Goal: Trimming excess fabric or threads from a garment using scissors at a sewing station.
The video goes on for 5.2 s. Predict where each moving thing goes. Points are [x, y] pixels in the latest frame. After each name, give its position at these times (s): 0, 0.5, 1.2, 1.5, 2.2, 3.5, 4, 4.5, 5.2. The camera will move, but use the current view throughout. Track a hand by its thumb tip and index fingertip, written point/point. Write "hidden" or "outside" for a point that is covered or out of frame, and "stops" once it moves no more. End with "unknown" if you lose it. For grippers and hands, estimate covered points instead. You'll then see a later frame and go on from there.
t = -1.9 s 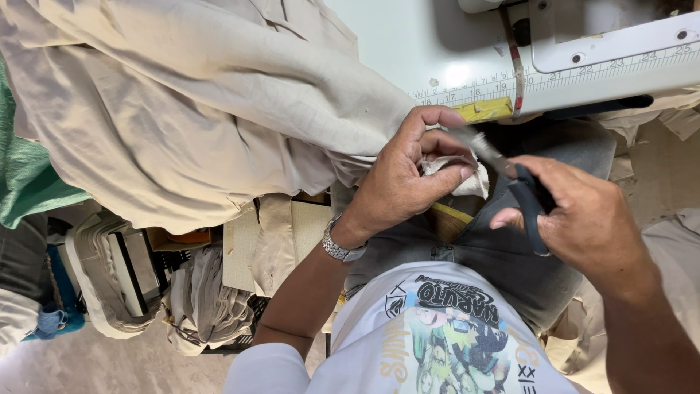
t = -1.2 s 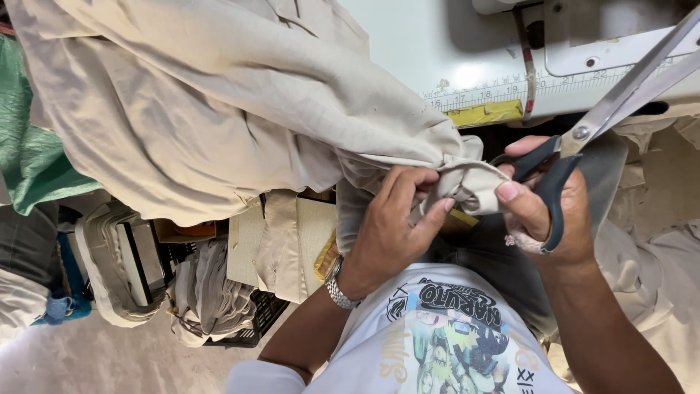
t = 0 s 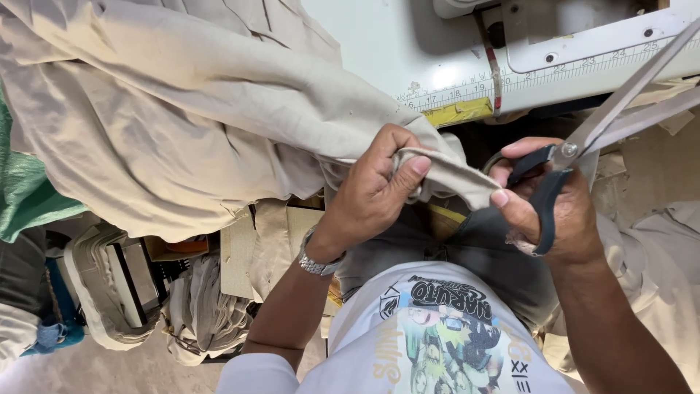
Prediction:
black-handled scissors: [568, 152] [544, 152] [510, 183] [505, 182] [501, 179] [496, 178] stops
left hand: [425, 161]/[419, 166] [451, 169]/[447, 155] [451, 183]/[443, 124] [454, 177]/[444, 124] [453, 173]/[442, 124] [445, 176]/[433, 126] [435, 163]/[424, 123] [441, 167]/[429, 129] [439, 170]/[427, 127]
right hand: [495, 194]/[509, 156] [490, 197]/[503, 148] [502, 241]/[520, 170] [497, 244]/[515, 183] [492, 234]/[510, 179] [481, 239]/[508, 159] [485, 230]/[502, 171] stops

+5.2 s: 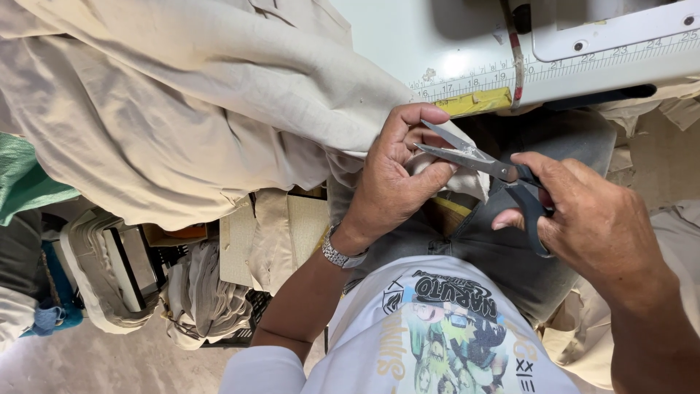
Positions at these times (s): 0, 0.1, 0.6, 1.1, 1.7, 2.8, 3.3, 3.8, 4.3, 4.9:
black-handled scissors: [506, 172] [507, 173] [532, 167] [520, 180] [580, 122] [604, 143] [581, 143] [546, 187] [538, 185] [535, 188]
left hand: [454, 164]/[444, 118] [449, 167]/[444, 121] [454, 153]/[438, 113] [450, 153]/[439, 116] [424, 179]/[413, 157] [471, 191]/[467, 145] [477, 172]/[460, 136] [481, 167]/[459, 117] [474, 170]/[460, 116] [472, 173]/[460, 118]
right hand: [496, 229]/[519, 162] [497, 229]/[521, 162] [509, 240]/[531, 160] [503, 230]/[529, 167] [495, 164]/[515, 133] [513, 189]/[533, 152] [499, 181]/[520, 149] [527, 238]/[567, 169] [521, 237]/[552, 175] [516, 247]/[543, 182]

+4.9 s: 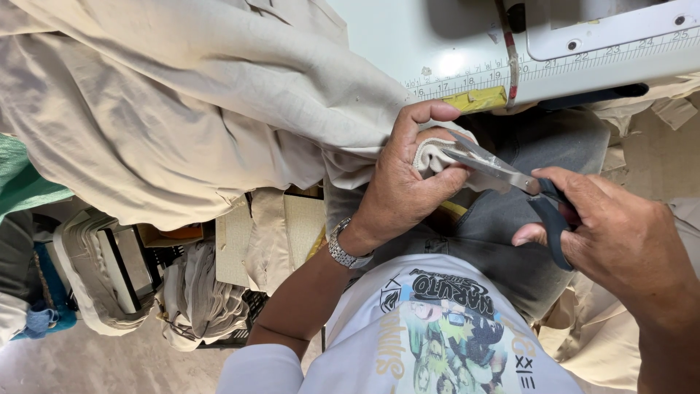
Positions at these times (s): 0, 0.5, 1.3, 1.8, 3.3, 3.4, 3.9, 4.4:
right hand: [512, 244]/[538, 179] [513, 250]/[531, 189] [505, 258]/[527, 192] [507, 259]/[528, 185] [507, 244]/[527, 181] [505, 250]/[530, 172] [510, 247]/[543, 166] [509, 242]/[536, 172]

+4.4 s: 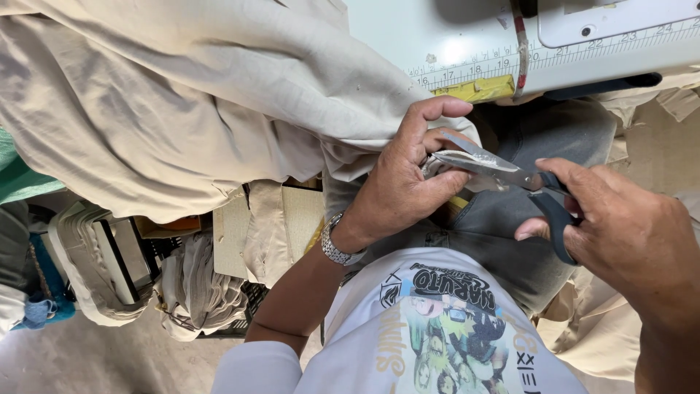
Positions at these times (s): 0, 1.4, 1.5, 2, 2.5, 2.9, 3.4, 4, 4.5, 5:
black-handled scissors: [530, 181] [526, 178] [525, 178] [522, 179] [515, 161] [590, 113] [594, 140] [546, 151] [536, 173] [533, 174]
left hand: [469, 173]/[467, 110] [467, 168]/[458, 102] [462, 172]/[461, 103] [470, 173]/[463, 104] [486, 178]/[480, 124] [429, 192]/[418, 176] [454, 172]/[453, 160] [467, 152]/[466, 146] [465, 167]/[457, 115] [464, 165]/[453, 115]
right hand: [514, 238]/[543, 165] [513, 225]/[538, 173] [510, 237]/[542, 164] [511, 232]/[538, 167] [479, 210]/[496, 138] [501, 165]/[518, 129] [503, 176]/[523, 145] [499, 207]/[515, 145] [522, 234]/[548, 156] [517, 229]/[548, 162]

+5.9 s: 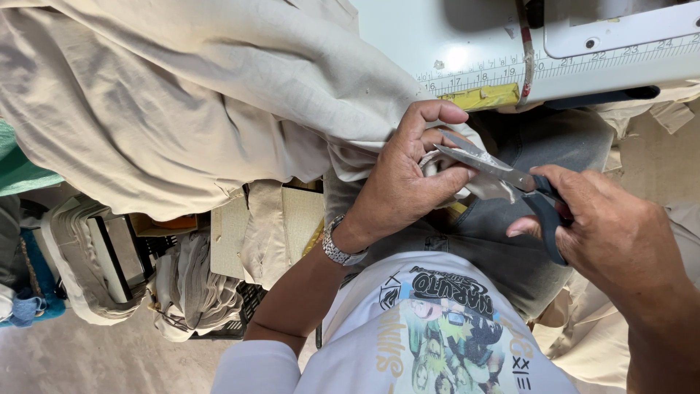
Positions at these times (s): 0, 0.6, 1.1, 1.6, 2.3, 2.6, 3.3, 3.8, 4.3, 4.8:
black-handled scissors: [523, 182] [524, 181] [521, 182] [521, 180] [548, 165] [531, 179] [592, 116] [624, 138] [615, 141] [543, 174]
beige garment: [258, 81] [260, 81] [261, 81] [258, 83] [261, 83] [262, 82] [257, 82] [255, 77] [254, 75] [247, 72]
left hand: [471, 172]/[463, 121] [467, 171]/[458, 117] [472, 172]/[463, 120] [474, 171]/[464, 121] [469, 166]/[459, 122] [467, 168]/[456, 121] [439, 199]/[431, 178] [457, 185]/[451, 164] [498, 171]/[496, 158] [491, 155]/[495, 148]
right hand: [510, 235]/[534, 179] [509, 235]/[538, 174] [507, 233]/[532, 183] [506, 232]/[532, 179] [518, 229]/[550, 159] [515, 232]/[540, 167] [502, 172]/[516, 134] [526, 180]/[545, 145] [520, 179]/[543, 145] [523, 238]/[551, 163]

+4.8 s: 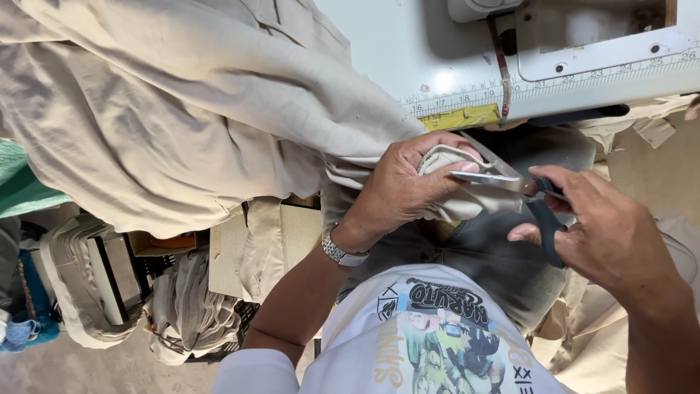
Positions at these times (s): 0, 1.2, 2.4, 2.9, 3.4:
black-handled scissors: [526, 186] [516, 191] [516, 195] [515, 195] [512, 191]
left hand: [474, 169]/[477, 161] [464, 181]/[470, 164] [465, 187]/[474, 170] [470, 189]/[477, 177] [459, 183]/[466, 174]
right hand: [512, 247]/[533, 176] [504, 250]/[525, 188] [503, 248]/[526, 194] [501, 252]/[524, 194] [500, 240]/[524, 187]

